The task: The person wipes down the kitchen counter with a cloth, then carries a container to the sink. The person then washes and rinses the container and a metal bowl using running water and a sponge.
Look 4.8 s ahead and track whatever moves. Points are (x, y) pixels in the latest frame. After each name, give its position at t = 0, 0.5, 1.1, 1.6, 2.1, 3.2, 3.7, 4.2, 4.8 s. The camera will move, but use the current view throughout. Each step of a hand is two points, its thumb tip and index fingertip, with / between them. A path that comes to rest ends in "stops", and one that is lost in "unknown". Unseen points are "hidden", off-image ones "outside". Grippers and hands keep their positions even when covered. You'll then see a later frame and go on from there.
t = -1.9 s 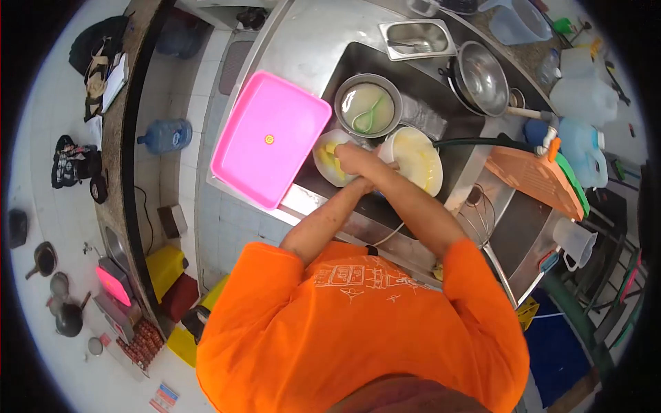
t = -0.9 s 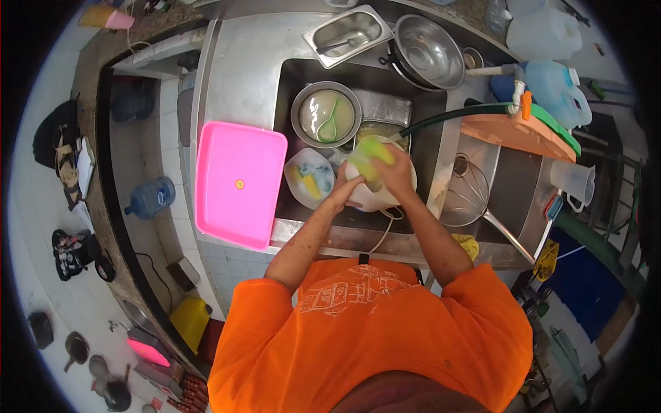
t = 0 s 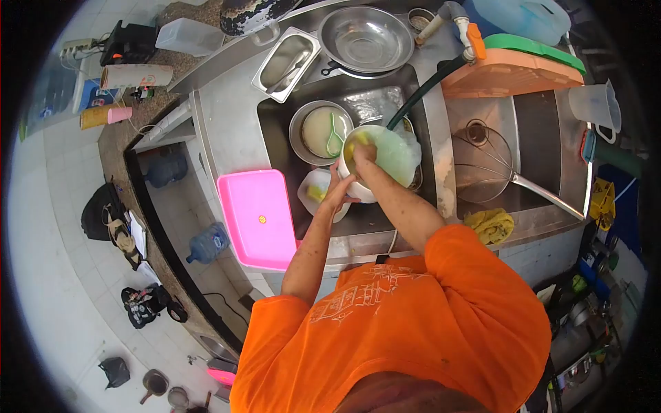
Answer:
white container with blue base and cord: (376, 162) (371, 164) (372, 166) (366, 166) (362, 170) (357, 169) (365, 172) (368, 171) (367, 176)
yellow sponge: (355, 147) (356, 182) (347, 166) (354, 185) (361, 202) (360, 143) (387, 208) (353, 150) (372, 161)
left hand: (356, 176)/(341, 160) (346, 176)/(337, 162) (350, 179)/(337, 164) (363, 203)/(361, 186) (356, 211)/(346, 202) (364, 203)/(351, 196) (369, 213)/(357, 205) stops
right hand: (353, 138)/(358, 139) (350, 185)/(349, 187) (342, 164)/(337, 165) (347, 166)/(340, 170) (368, 204)/(359, 199) (354, 154)/(352, 152) (378, 210)/(375, 208) (361, 145)/(363, 145) (372, 175)/(372, 171)

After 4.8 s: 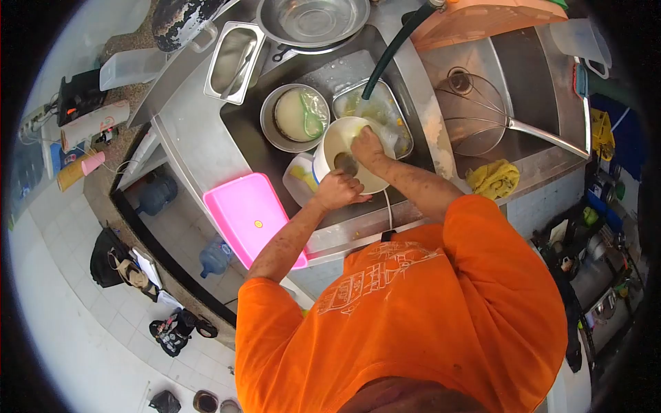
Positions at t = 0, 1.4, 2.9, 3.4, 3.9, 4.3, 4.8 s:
white container with blue base and cord: (352, 156) (361, 171) (363, 171) (365, 171) (356, 165) (360, 159) (355, 165)
yellow sponge: (355, 135) (391, 194) (373, 146) (349, 124) (362, 49) (263, 120) (300, 186)
left hand: (366, 196)/(351, 192) (372, 214)/(361, 216) (326, 192)/(323, 174) (337, 200)/(327, 173) (328, 191)/(321, 170) (342, 181)/(330, 163) (336, 177)/(327, 165)
right hand: (359, 150)/(358, 145) (393, 199)/(390, 198) (387, 171)/(385, 169) (357, 129)/(362, 124) (384, 58)/(383, 40) (240, 152)/(232, 140) (359, 152)/(366, 144)

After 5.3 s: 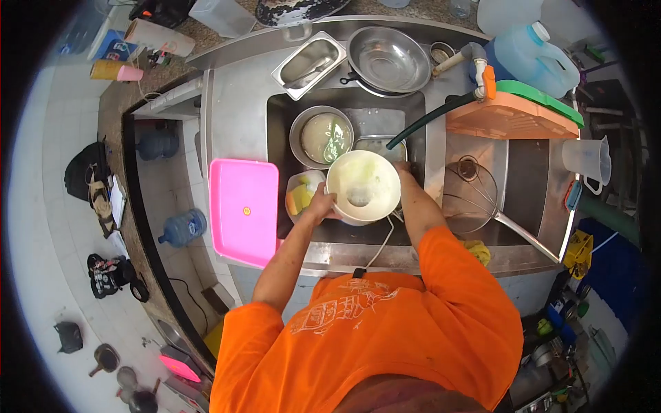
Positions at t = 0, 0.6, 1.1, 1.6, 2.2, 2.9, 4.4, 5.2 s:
white container with blue base and cord: (362, 187) (356, 198) (352, 209) (345, 216) (318, 243) (319, 258) (362, 198) (367, 193)
rectangular metal tray with food scraps: (380, 150) (372, 148) (368, 153) (368, 153) (372, 170) (370, 159) (334, 130) (334, 130)
left hand: (336, 198)/(329, 182) (330, 219)/(323, 202) (326, 237)/(315, 215) (315, 246)/(303, 221) (294, 278)/(284, 256) (298, 292)/(284, 269) (333, 203)/(331, 188) (338, 197)/(340, 177)
right hand: (394, 166)/(398, 166) (386, 156)/(391, 152) (389, 158)/(392, 159) (369, 151)/(397, 147) (402, 167)/(409, 165) (401, 176)/(401, 179) (384, 167)/(401, 150) (359, 188)/(356, 195)

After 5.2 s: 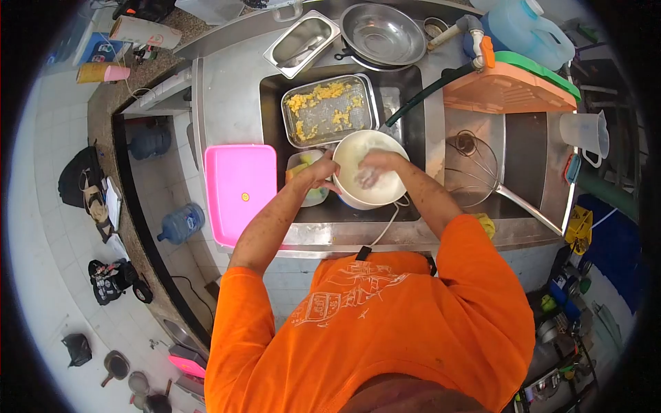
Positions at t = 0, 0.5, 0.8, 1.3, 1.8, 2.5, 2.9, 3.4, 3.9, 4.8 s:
white container with blue base and cord: (369, 169) (362, 165) (359, 168) (385, 157) (380, 161) (362, 174) (367, 176) (366, 167) (371, 189) (359, 168)
dark green hose: (427, 92) (427, 92) (427, 92) (427, 92) (427, 92) (430, 107) (433, 106) (432, 98) (431, 104) (427, 103)
left hand: (339, 174)/(340, 155) (333, 180)/(327, 158) (333, 162)/(325, 147) (346, 129)/(340, 136) (351, 159)/(346, 154) (338, 201)/(337, 185) (332, 182)/(331, 162) (333, 151)/(333, 151) (345, 171)/(345, 172) (326, 177)/(327, 175)
right hand: (360, 165)/(357, 172) (391, 154)/(399, 146) (357, 212)/(363, 200) (404, 159)/(400, 159) (367, 191)/(376, 187) (397, 140)/(411, 122) (403, 142)/(413, 122) (395, 135)/(405, 118) (401, 137)/(405, 126) (393, 133)/(400, 123)

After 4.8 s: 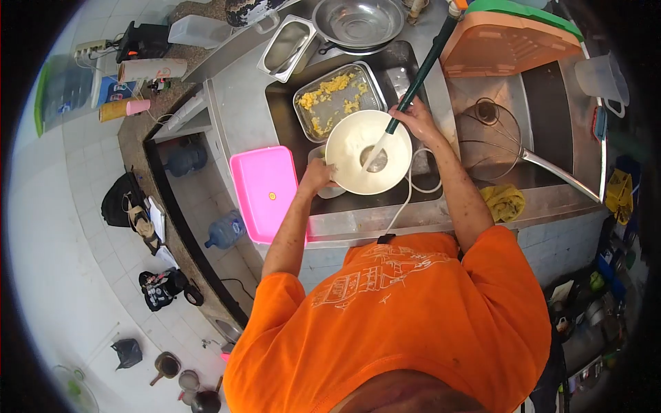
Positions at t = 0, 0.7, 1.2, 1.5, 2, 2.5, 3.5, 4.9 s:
white container with blue base and cord: (369, 153) (371, 156) (373, 157) (376, 155) (371, 159) (372, 158) (378, 158) (314, 250)
left hand: (337, 167)/(339, 165) (338, 177)/(340, 182) (342, 180)/(342, 186) (343, 178)/(342, 182) (342, 181)/(343, 183) (342, 179)/(342, 183) (350, 177)/(350, 181) (293, 284)/(299, 268)
right hand: (391, 112)/(399, 101) (393, 130)/(401, 113) (413, 108)/(422, 94) (477, 23)/(483, 21) (453, 18)/outside (458, 4)/outside (395, 183)/(395, 176) (460, 230)/(474, 218)

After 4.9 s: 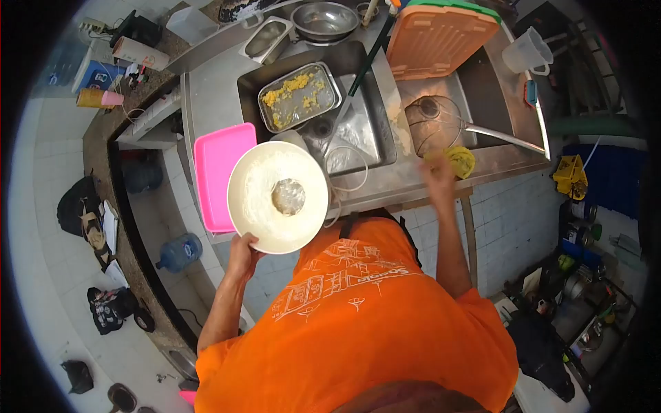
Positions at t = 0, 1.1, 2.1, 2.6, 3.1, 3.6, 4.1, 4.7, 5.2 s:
white container with blue base and cord: (279, 197) (277, 283) (353, 308) (467, 347) (488, 391) (480, 412) outside outside outside
left hand: (255, 236)/(261, 225) (278, 324)/(276, 312) (321, 327)/(324, 318) (450, 354)/(452, 347) (492, 387)/(491, 383) (487, 408)/(485, 405) outside outside outside
right hand: (421, 164)/(431, 156) (357, 236)/(349, 232) (429, 330)/(435, 331) (426, 399)/(422, 401) outside outside outside outside outside

